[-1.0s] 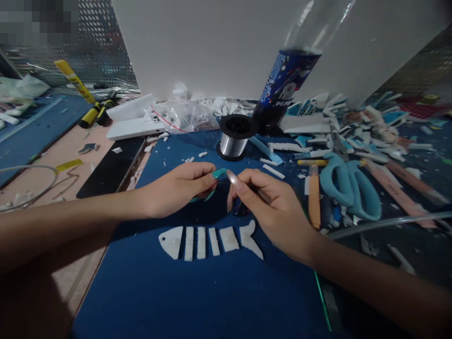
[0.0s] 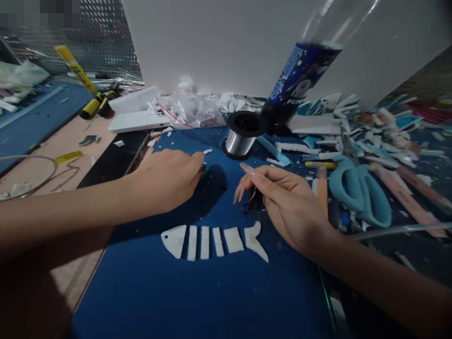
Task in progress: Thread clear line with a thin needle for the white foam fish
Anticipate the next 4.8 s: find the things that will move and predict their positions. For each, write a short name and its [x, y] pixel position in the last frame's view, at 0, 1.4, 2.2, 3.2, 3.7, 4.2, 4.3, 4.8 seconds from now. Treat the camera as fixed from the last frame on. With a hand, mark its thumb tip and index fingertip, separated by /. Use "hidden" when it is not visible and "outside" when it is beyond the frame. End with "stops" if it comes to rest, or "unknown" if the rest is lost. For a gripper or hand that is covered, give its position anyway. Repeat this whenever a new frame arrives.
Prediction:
left hand: [198, 170]/[190, 172] [228, 170]/[219, 189] [229, 174]/[222, 194] stops
right hand: [246, 170]/[244, 191] [252, 177]/[244, 201] [244, 182]/[245, 207] [244, 182]/[246, 207] [244, 183]/[247, 207] [243, 183]/[243, 206] stops

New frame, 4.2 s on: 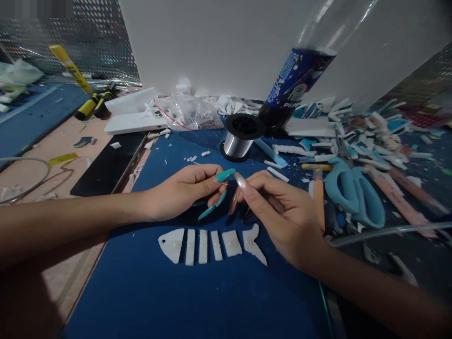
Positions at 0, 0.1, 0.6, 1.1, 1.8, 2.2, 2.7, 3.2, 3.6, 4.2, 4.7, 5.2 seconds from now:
clear line with small beads: [244, 210] [244, 210] [244, 210] [244, 211] [237, 228] [223, 241] [225, 249] [249, 216] [246, 211] [242, 215] [242, 216] [239, 214]
left hand: [227, 176]/[219, 196] [227, 177]/[219, 196] [227, 177]/[219, 196] [223, 168]/[218, 187] [118, 223]/[128, 223] [103, 262]/[105, 261] [117, 253]/[115, 262] [223, 170]/[215, 186] [225, 173]/[215, 192] [227, 178]/[223, 200] stops
right hand: [241, 186]/[241, 209] [241, 185]/[241, 209] [240, 187]/[239, 208] [240, 183]/[236, 205] [236, 194]/[229, 212] [218, 227]/[209, 243] [224, 219]/[219, 238] [254, 188]/[246, 207] [247, 193]/[240, 210] [238, 194]/[236, 213] [236, 194]/[235, 213] [236, 189]/[237, 209]

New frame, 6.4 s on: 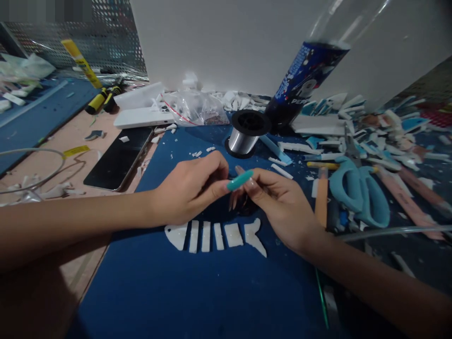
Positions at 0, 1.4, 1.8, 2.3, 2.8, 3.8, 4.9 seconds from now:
clear line with small beads: [244, 202] [256, 199] [255, 190] [255, 192] [255, 193] [253, 195] [253, 198]
left hand: [233, 178]/[221, 184] [227, 205]/[219, 194] [232, 227]/[221, 207] [230, 219]/[230, 222] [209, 137]/[203, 156] [224, 194]/[219, 190] [228, 167]/[219, 191]
right hand: [241, 176]/[239, 197] [266, 160]/[263, 185] [261, 161]/[254, 180] [258, 161]/[253, 178] [262, 161]/[253, 179] [263, 161]/[255, 174] [257, 180]/[246, 195]

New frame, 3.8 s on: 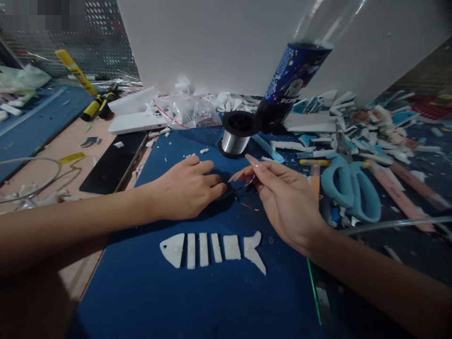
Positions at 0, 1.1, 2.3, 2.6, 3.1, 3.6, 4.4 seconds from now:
clear line with small beads: [245, 195] [242, 198] [233, 201] [232, 202] [233, 203] [237, 201] [237, 200]
left hand: [217, 195]/[213, 191] [218, 168]/[209, 192] [223, 173]/[220, 195] [224, 173]/[219, 191] [218, 165]/[211, 188] [212, 169]/[204, 183] [216, 180]/[206, 186]
right hand: [253, 161]/[245, 175] [245, 180]/[235, 195] [230, 188]/[229, 202] [230, 185]/[229, 202] [228, 185]/[223, 201] [248, 168]/[219, 192] [253, 185]/[262, 185]

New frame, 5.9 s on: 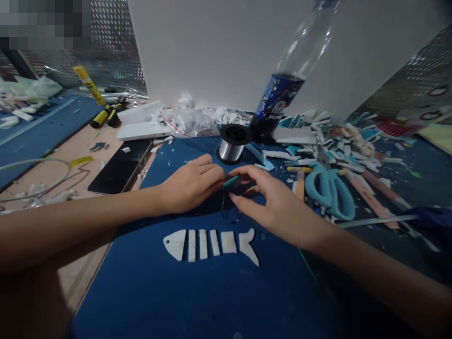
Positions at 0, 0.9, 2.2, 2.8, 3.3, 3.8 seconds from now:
clear line with small beads: [231, 207] [233, 211] [239, 199] [238, 200] [227, 193] [224, 189]
dark blue hot glue gun: [428, 220] [428, 220] [418, 228] [430, 157] [301, 169] [300, 194]
left hand: [223, 180]/[217, 188] [224, 189]/[217, 193] [214, 190]/[208, 196] [218, 185]/[212, 195] [207, 178]/[200, 192] [207, 178]/[202, 189]
right hand: [230, 195]/[227, 182] [227, 196]/[230, 218] outside outside [288, 181]/[282, 204] [268, 207]/[279, 229]

